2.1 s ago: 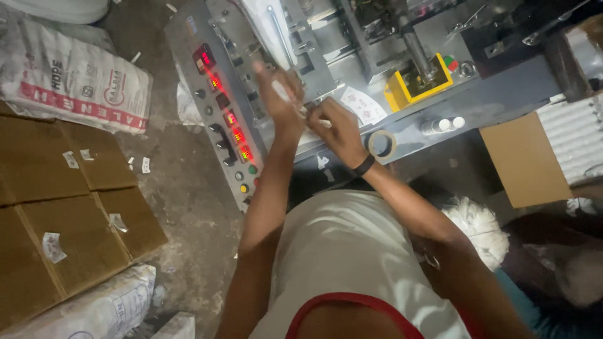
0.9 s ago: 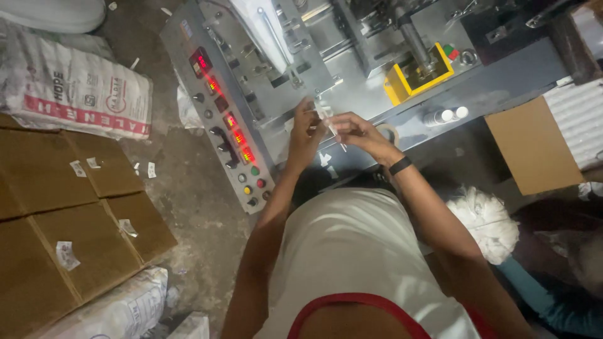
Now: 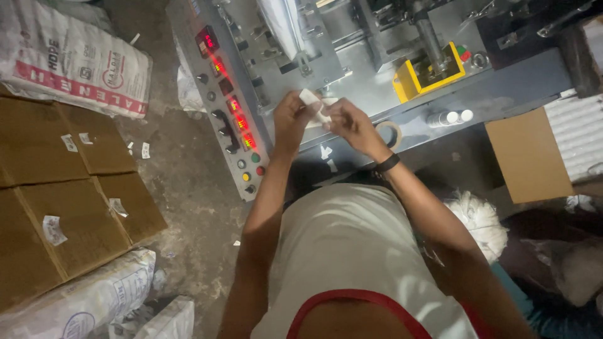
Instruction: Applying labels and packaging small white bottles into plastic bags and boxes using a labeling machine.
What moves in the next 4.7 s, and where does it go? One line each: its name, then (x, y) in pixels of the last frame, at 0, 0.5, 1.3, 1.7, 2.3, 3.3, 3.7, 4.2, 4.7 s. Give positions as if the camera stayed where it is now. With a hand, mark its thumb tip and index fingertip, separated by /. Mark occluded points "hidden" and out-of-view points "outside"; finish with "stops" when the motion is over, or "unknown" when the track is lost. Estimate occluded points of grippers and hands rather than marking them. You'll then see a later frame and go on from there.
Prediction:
printed white paper blanks: (315, 105) (307, 112) (300, 82) (293, 110) (315, 109) outside outside outside hidden
small pile of white paper blanks: (328, 105) (310, 118) hidden hidden hidden hidden hidden hidden hidden
left hand: (317, 108)/(316, 96) (303, 120)/(290, 106) (304, 126)/(301, 119) (300, 111)/(301, 105) (300, 129)/(289, 108) (234, 39)/(195, 16) (289, 106)/(278, 93) (337, 142)/(336, 142) (408, 161)/(402, 156)
right hand: (328, 129)/(326, 113) (320, 123)/(317, 102) (291, 115)/(281, 81) (286, 98)/(279, 70) (325, 115)/(315, 91) outside outside (386, 151)/(383, 138) outside

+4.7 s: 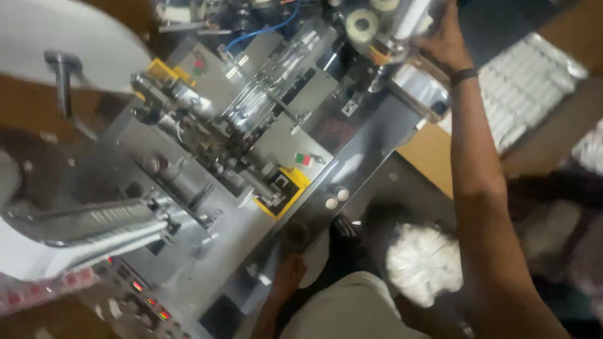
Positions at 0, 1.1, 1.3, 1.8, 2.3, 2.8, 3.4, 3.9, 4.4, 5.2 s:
long stack of white paper cups: (411, 19) outside (414, 290) (368, 228) (360, 211) (325, 238) (321, 225) (310, 287) (321, 278) (363, 244)
left hand: (304, 266)/(300, 260) (257, 325)/(224, 305) (325, 318)/(327, 308) (362, 243)/(368, 216) (333, 184)/(339, 162) (327, 228)/(299, 205) (335, 214)/(304, 197) (284, 266)/(257, 258) (295, 255)/(267, 246) (360, 226)/(346, 208)
right hand: (411, 42)/outside (391, 315)/(366, 287) (488, 236)/(477, 212) (378, 176)/(360, 169) (337, 153)/(333, 155) (320, 166)/(308, 159) (319, 155)/(309, 144) (352, 210)/(345, 201) (351, 196)/(339, 179) (368, 148)/(383, 113)

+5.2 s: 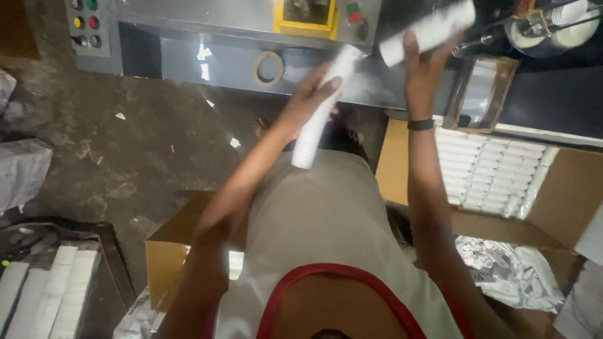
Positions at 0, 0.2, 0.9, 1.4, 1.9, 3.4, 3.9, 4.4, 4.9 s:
long stack of white paper cups: (323, 105) (301, 104) (309, 102) (358, 123) (311, 115) (327, 109) (333, 104) (368, 80) outside
short stack of white paper cups: (427, 33) (386, 81) (351, 87) stops
short stack of white paper cups: hidden hidden hidden (419, 89) (361, 88) stops
left hand: (339, 86)/(340, 68) (310, 80)/(310, 67) (312, 87)/(302, 67) (347, 127)/(358, 121) (312, 127)/(309, 111) (327, 110)/(318, 103) (334, 103)/(324, 96) (364, 74)/(356, 64) outside
right hand: (409, 44)/(453, 29) (377, 85)/(396, 68) (375, 78)/(376, 72) (392, 104)/(397, 82) (353, 93)/(365, 74) (375, 99)/(389, 83) (399, 97)/(411, 82) unknown

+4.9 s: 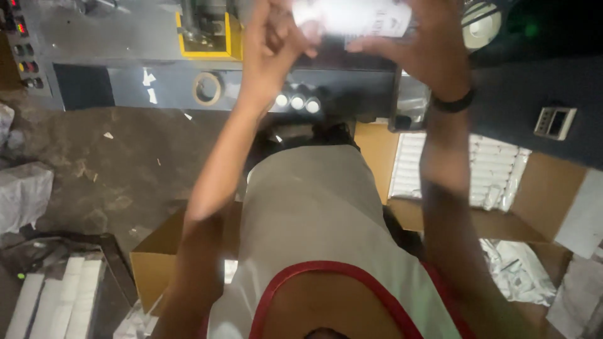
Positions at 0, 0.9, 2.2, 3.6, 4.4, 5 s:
short stack of white paper cups: (366, 17) (324, 61) stops
clear plastic bag: hidden hidden hidden (265, 101) (280, 100) (294, 116)
left hand: (302, 28)/(290, 7) (257, 114)/(259, 116) (320, 114)/(317, 111) (223, 109)/(229, 102) (270, 108)/(266, 108) (315, 133)/(317, 127)
right hand: (355, 55)/(373, 5) (382, 74)/(387, 66) (423, 93)/(422, 85) (304, 76)/(310, 82) (304, 116)/(304, 119) (320, 104)/(314, 94)

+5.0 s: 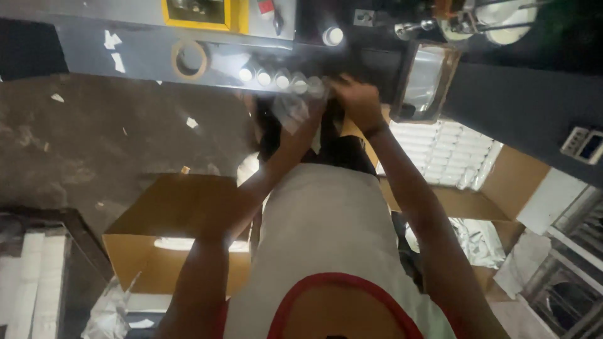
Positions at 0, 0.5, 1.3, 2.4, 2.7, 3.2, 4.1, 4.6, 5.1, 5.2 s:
short stack of white paper cups: (317, 89) (323, 139) (385, 114) hidden hidden hidden hidden hidden hidden hidden
clear plastic bag: (301, 105) (318, 146) (394, 119) hidden hidden hidden hidden hidden hidden hidden
clear plastic bag: hidden hidden hidden (406, 159) (362, 145) (297, 147) (300, 118) (301, 113) (294, 101) (293, 103)
left hand: (324, 126)/(326, 118) (327, 132)/(318, 126) (344, 134)/(341, 127) (367, 154)/(373, 147) (352, 134)/(352, 132) (303, 120)/(302, 128) (295, 131)/(301, 138) (296, 119)/(300, 104) stops
right hand: (334, 96)/(328, 84) (315, 147)/(316, 142) (380, 142)/(386, 116) (440, 160)/(438, 151) (396, 134)/(407, 120) (301, 140)/(309, 120) (306, 141)/(302, 141) (308, 95)/(301, 78) (310, 95)/(302, 83) (309, 99)/(302, 89)

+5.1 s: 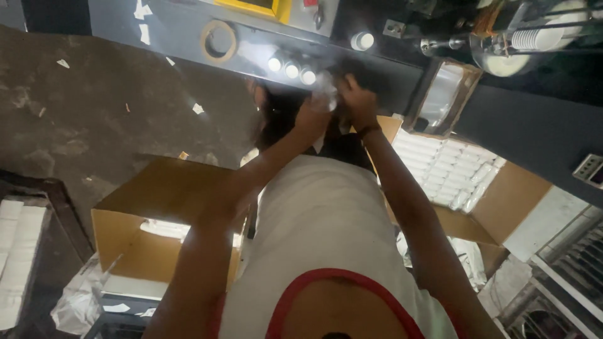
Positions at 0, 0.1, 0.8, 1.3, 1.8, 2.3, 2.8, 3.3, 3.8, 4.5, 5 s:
short stack of white paper cups: (308, 76) (308, 76) (308, 76) (308, 76) (308, 76) (308, 76) (308, 76) (308, 76) (308, 76) (305, 78) (303, 108)
short stack of white paper cups: (326, 87) (324, 84) (331, 89) (331, 90) (356, 120) (380, 146) hidden hidden hidden hidden hidden
clear plastic bag: (325, 96) (325, 97) (331, 102) (327, 108) (355, 126) (389, 139) hidden hidden hidden hidden hidden
clear plastic bag: hidden hidden hidden hidden hidden hidden (405, 142) (390, 111) (345, 105) (304, 94) (305, 110)
left hand: (326, 111)/(328, 103) (326, 113)/(332, 101) (328, 116)/(325, 108) (321, 115)/(322, 108) (345, 98)/(355, 85) (387, 111)/(377, 107) (395, 139)/(394, 121) (377, 119)/(373, 120) (334, 113)/(338, 113) (301, 103)/(301, 94) (307, 110)/(305, 102)
right hand: (344, 92)/(338, 79) (342, 96)/(338, 84) (340, 91)/(339, 82) (333, 106)/(342, 94) (359, 115)/(358, 107) (400, 125)/(417, 101) (403, 163)/(425, 130) (386, 137)/(403, 122) (344, 120)/(336, 122) (318, 75)/(312, 64) (293, 119)/(295, 115)

